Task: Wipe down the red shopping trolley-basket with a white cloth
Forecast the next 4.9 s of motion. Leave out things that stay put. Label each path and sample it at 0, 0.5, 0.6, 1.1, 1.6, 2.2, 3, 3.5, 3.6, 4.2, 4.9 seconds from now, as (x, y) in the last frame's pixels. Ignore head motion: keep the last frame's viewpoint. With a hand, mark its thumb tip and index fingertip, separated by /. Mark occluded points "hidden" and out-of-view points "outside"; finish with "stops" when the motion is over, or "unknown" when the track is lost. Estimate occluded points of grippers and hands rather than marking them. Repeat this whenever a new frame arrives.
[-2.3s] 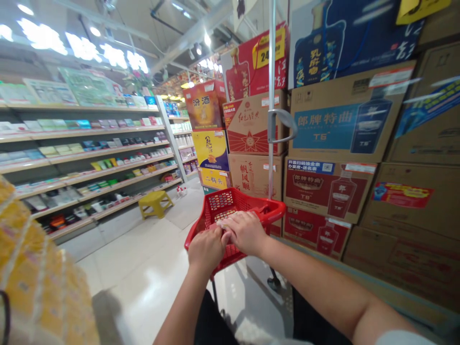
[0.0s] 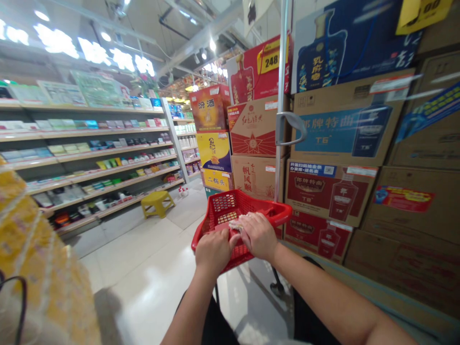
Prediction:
red shopping trolley-basket: (238, 226) (238, 225) (238, 225) (237, 227) (237, 227) (237, 227) (237, 228) (238, 230) (237, 229) (235, 234) (234, 238)
white cloth: (236, 227) (238, 223) (239, 227) (253, 236) (248, 226) (256, 225) (260, 227) (256, 224) (260, 227) (252, 226) (252, 227)
left hand: (236, 234)/(225, 241) (236, 233)/(225, 240) (236, 234)/(225, 240) (236, 234)/(225, 240) (235, 233)/(225, 240) (234, 233)/(224, 240) (233, 235)/(223, 242) (234, 235)/(224, 242) (234, 236)/(224, 243) (230, 238)/(223, 244) (226, 240)/(219, 248)
right hand: (242, 231)/(239, 222) (244, 225)/(241, 219) (246, 231)/(241, 219) (244, 213)/(248, 218) (256, 232)/(249, 219) (257, 214)/(256, 214) (256, 214)/(257, 216) (260, 216)/(259, 217) (258, 213)/(261, 218) (261, 227)/(254, 218) (258, 224)/(256, 222)

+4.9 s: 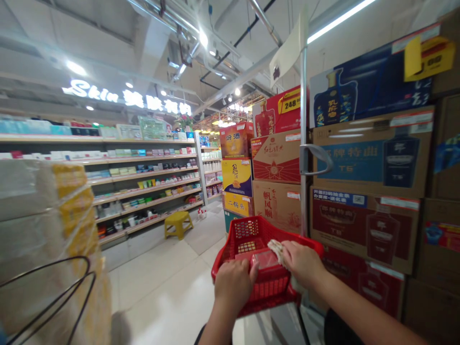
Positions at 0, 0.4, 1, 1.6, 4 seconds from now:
red shopping trolley-basket: (262, 263) (262, 263) (262, 258) (258, 260) (236, 242)
white cloth: (279, 253) (275, 256) (275, 254) (264, 250) (253, 243)
left hand: (254, 263)/(246, 272) (252, 263)/(246, 272) (255, 259)/(245, 268) (244, 258)/(236, 267) (219, 232)/(213, 238)
right hand: (286, 250)/(283, 248) (285, 257)/(277, 249) (283, 254)/(277, 243) (269, 249)/(265, 244) (251, 232)/(254, 235)

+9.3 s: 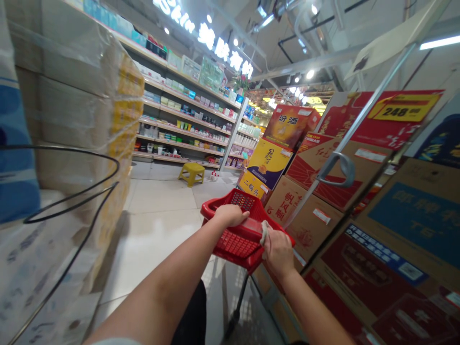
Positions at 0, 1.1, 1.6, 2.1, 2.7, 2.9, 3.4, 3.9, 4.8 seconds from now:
white cloth: (264, 235) (265, 238) (264, 233) (267, 243) (271, 246) (267, 240) (267, 239) (267, 241) (263, 238)
right hand: (267, 234)/(266, 227) (268, 229)/(268, 233) (268, 229)/(268, 236) (268, 228)/(268, 236) (269, 228)/(269, 234) (268, 230)/(268, 235) (269, 231)/(269, 237) (271, 230)/(270, 239) (268, 242)/(267, 234)

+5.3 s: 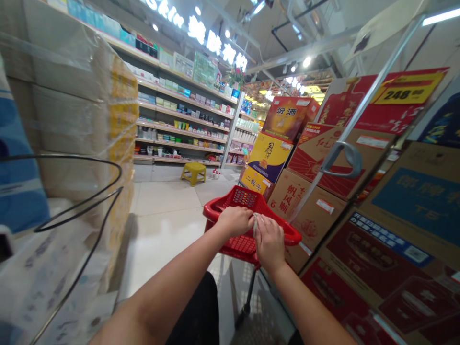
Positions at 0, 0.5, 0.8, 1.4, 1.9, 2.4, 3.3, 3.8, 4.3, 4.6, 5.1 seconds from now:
right hand: (259, 230)/(258, 217) (256, 226)/(256, 215) (264, 239)/(256, 223) (268, 227)/(264, 216) (256, 224)/(256, 212) (258, 228)/(256, 216) (258, 231)/(256, 218) (260, 226)/(261, 214) (260, 232)/(255, 219) (259, 225)/(256, 216) (266, 230)/(262, 219)

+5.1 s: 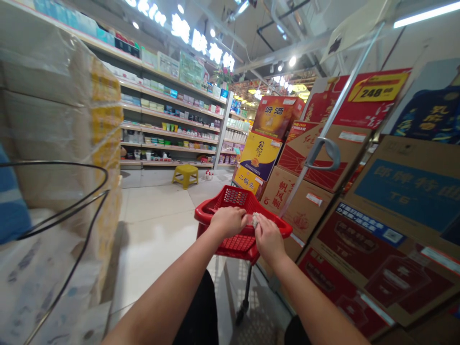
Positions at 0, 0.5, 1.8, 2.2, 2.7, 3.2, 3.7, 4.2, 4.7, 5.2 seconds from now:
white cloth: (255, 220) (253, 219) (251, 221) (254, 227) (256, 228) (248, 223) (249, 225) stops
right hand: (258, 225)/(255, 215) (256, 223)/(251, 215) (256, 228)/(252, 216) (258, 234)/(254, 220) (261, 233)/(256, 220) (252, 228)/(249, 216) (254, 230)/(250, 218) (251, 229)/(247, 217) (250, 231)/(247, 218) (254, 235)/(247, 220)

